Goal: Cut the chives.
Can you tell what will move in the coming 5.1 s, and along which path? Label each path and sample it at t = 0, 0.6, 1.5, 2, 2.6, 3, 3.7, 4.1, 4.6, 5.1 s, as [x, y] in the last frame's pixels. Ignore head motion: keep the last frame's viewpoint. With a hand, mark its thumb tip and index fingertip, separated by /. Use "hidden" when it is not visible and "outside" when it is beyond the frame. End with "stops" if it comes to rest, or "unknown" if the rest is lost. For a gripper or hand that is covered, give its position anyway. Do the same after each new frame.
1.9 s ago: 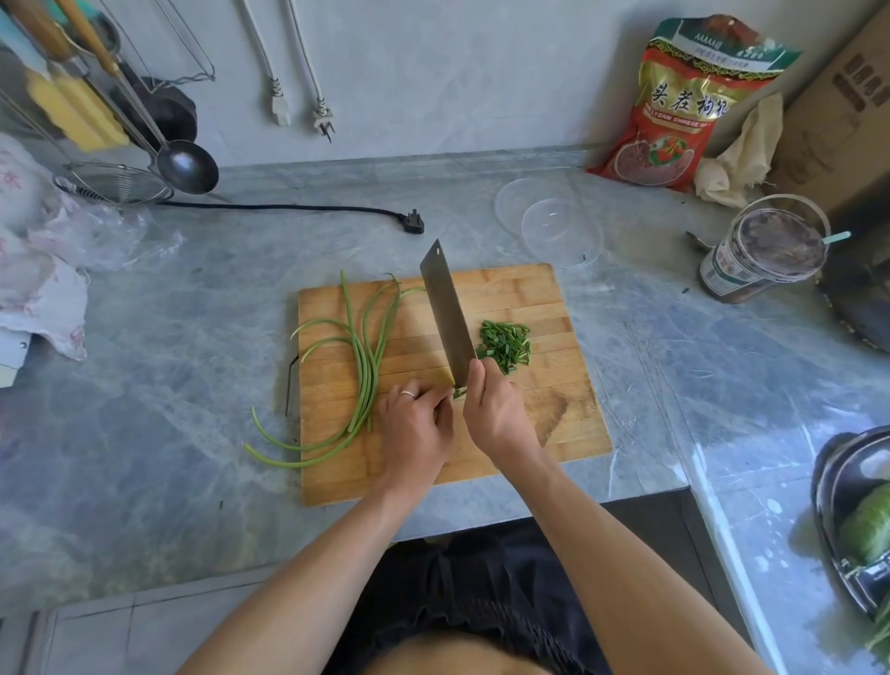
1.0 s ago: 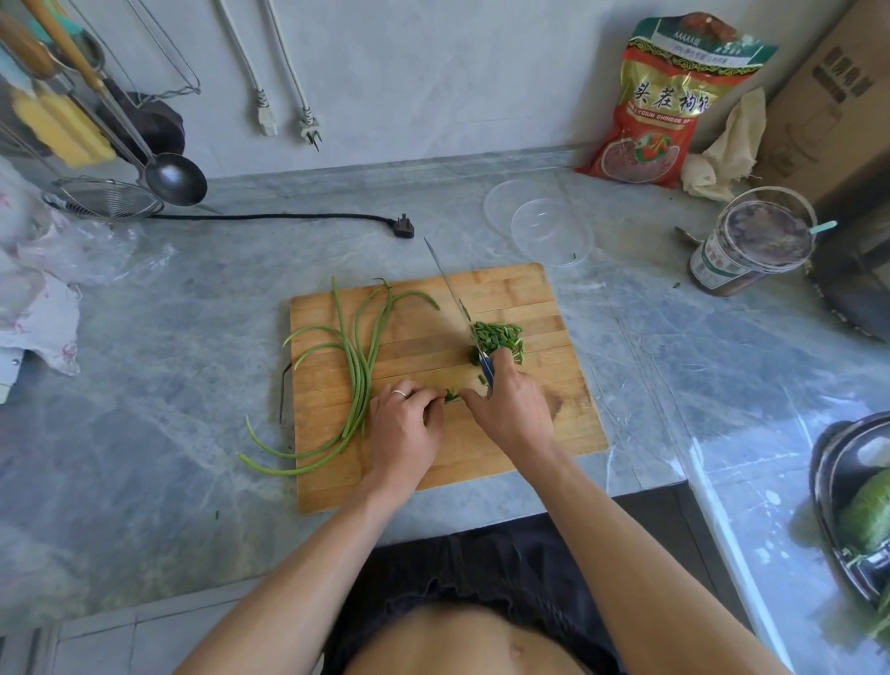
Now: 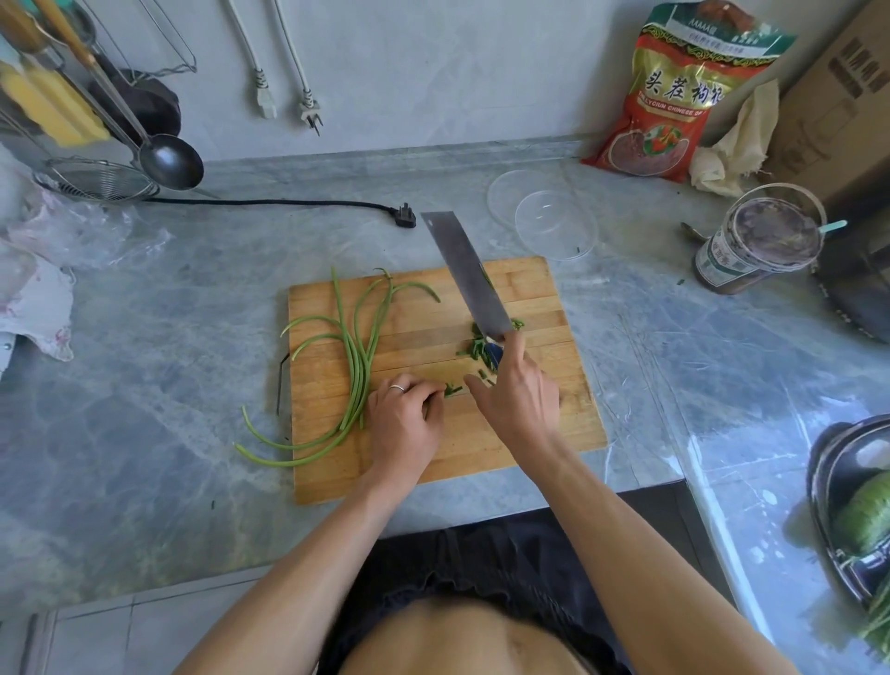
steel cleaver with blue handle: [473, 283] [462, 291] [476, 284] [497, 278] [456, 357] [446, 384] [453, 392] [460, 397] [454, 393] [452, 391]
right hand: [470, 374]/[507, 347] [460, 377]/[501, 347] [500, 358]/[507, 331] [508, 351]/[512, 326] [493, 398]/[510, 436] [484, 425]/[507, 465] [486, 434]/[495, 468] [491, 446]/[503, 475] [484, 441]/[494, 463] [476, 442]/[490, 462]

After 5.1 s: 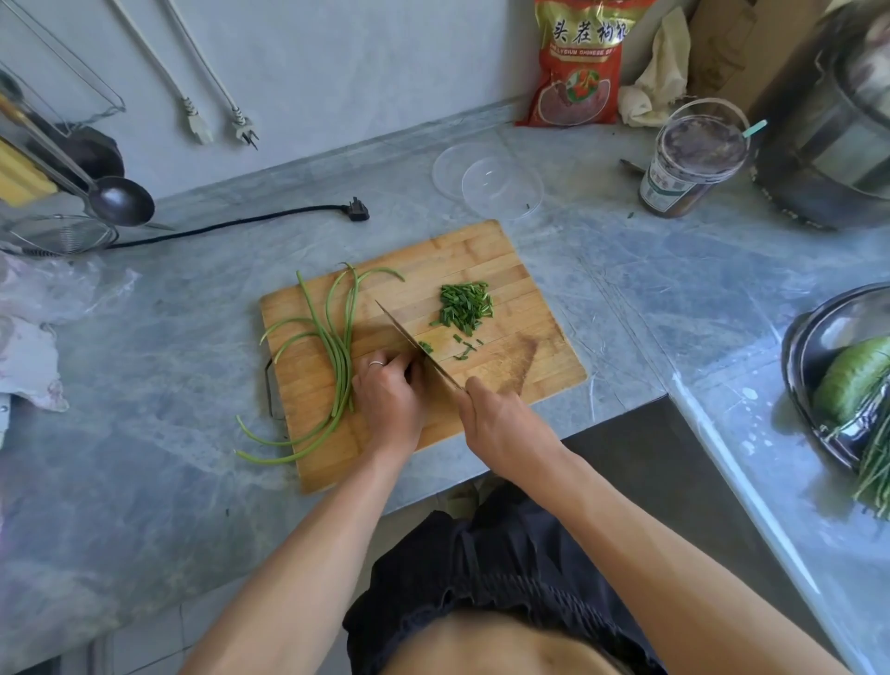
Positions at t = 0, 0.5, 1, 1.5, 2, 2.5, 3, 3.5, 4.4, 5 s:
steel cleaver with blue handle: [424, 352] [435, 363] [444, 336] [426, 353] [426, 363] [423, 364] [432, 372] [432, 358] [437, 350] [441, 355]
right hand: [456, 394]/[474, 410] [467, 400]/[485, 419] [476, 366]/[493, 395] [466, 388]/[480, 414] [461, 390]/[477, 419] [467, 391]/[471, 405] [467, 403]/[482, 424] [466, 390]/[484, 410] [470, 382]/[483, 408] [475, 388]/[492, 409]

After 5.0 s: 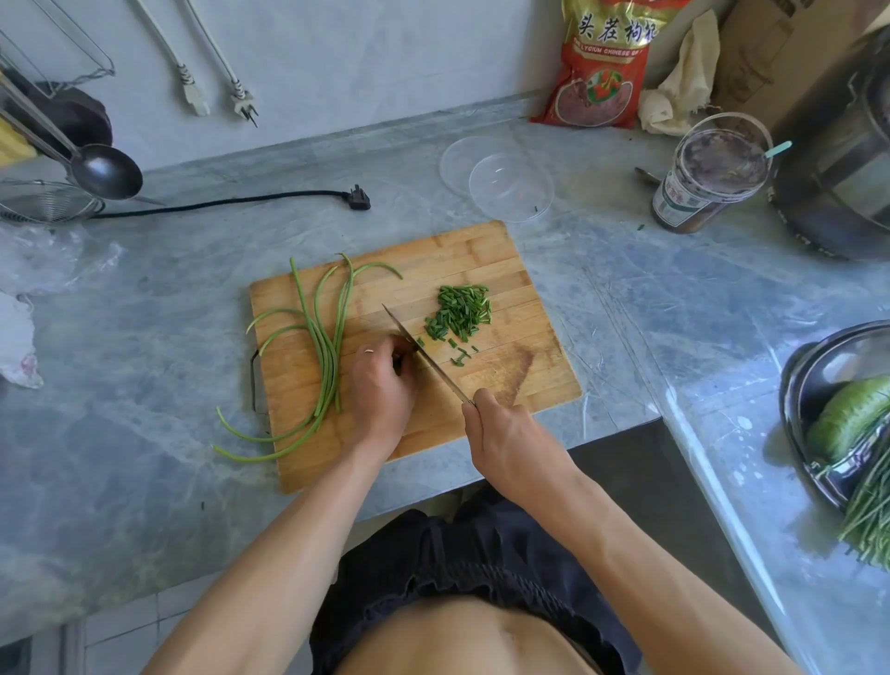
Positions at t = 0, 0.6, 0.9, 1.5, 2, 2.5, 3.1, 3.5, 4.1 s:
steel cleaver with blue handle: [434, 365] [424, 358] [420, 349] [427, 351] [429, 344] [422, 352] [426, 354] [448, 373] [447, 392]
right hand: [466, 402]/[482, 424] [464, 388]/[471, 419] [448, 388]/[462, 411] [452, 389]/[466, 415] [456, 383]/[472, 416] [452, 387]/[465, 419] [453, 391]/[470, 425] [481, 416]/[489, 446] [476, 437]/[482, 446]

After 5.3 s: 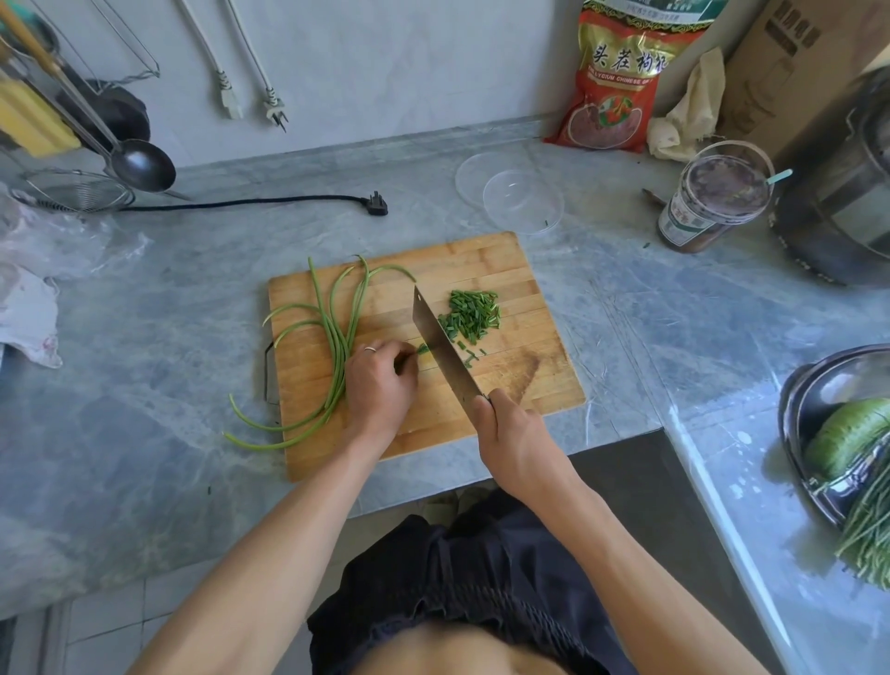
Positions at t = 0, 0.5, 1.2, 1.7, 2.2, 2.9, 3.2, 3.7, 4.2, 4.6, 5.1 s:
steel cleaver with blue handle: [448, 356] [446, 354] [436, 366] [431, 356] [430, 363] [425, 347] [455, 340] [457, 336] [444, 346] [443, 349] [454, 349]
right hand: [480, 397]/[487, 426] [476, 395]/[483, 417] [469, 406]/[478, 422] [470, 390]/[470, 417] [459, 403]/[470, 418] [454, 389]/[467, 410] [479, 372]/[491, 404] [488, 380]/[501, 410] [473, 385]/[482, 412] [474, 389]/[481, 415] [478, 390]/[486, 411]

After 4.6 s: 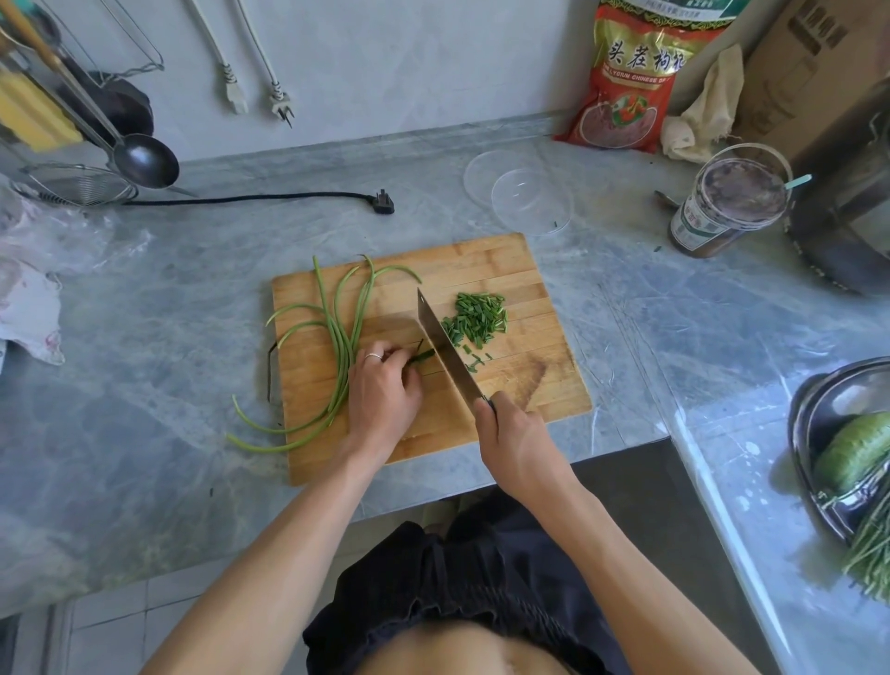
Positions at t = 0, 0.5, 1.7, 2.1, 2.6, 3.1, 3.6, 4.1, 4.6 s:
steel cleaver with blue handle: [449, 356] [460, 356] [445, 374] [435, 357] [439, 373] [438, 365] [440, 351] [424, 308] [434, 299]
right hand: [480, 398]/[486, 424] [484, 399]/[492, 419] [476, 419]/[485, 447] [474, 424]/[473, 422] [467, 414]/[477, 433] [469, 407]/[473, 422] [464, 390]/[473, 414] [445, 339]/[448, 366] [455, 342]/[457, 368]

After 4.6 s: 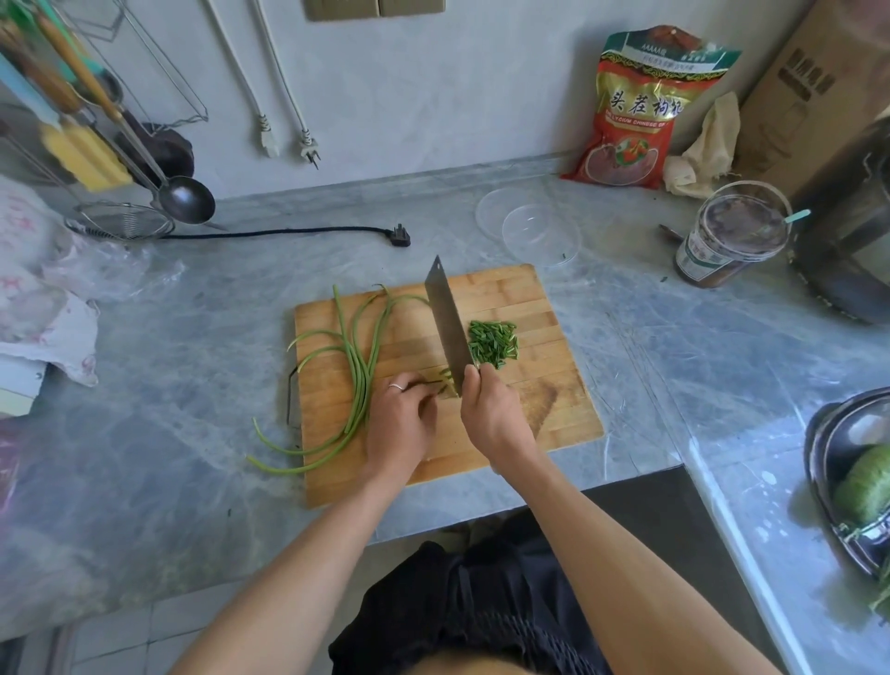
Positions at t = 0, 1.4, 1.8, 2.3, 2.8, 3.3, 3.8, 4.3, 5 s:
steel cleaver with blue handle: [449, 326] [440, 373] [420, 351] [416, 345] [460, 332] [463, 348] [474, 298] [454, 276] [496, 282]
short bunch of green chive stems: [437, 381] [435, 387] [436, 388] [433, 388] [437, 390] [442, 392] [446, 372] [453, 366] [465, 365]
left hand: [427, 400]/[438, 390] [430, 390]/[437, 390] [431, 399]/[431, 409] [427, 398]/[436, 401] [427, 400]/[432, 393] [431, 393]/[434, 391] [440, 369]/[444, 378] [449, 353]/[451, 363] [464, 354]/[465, 363]
right hand: [469, 367]/[470, 392] [464, 410]/[473, 430] [452, 400]/[458, 413] [439, 400]/[455, 417] [483, 381]/[480, 410] [492, 392]/[495, 426] [476, 385]/[492, 382] [465, 355]/[474, 352] [513, 350]/[515, 348]

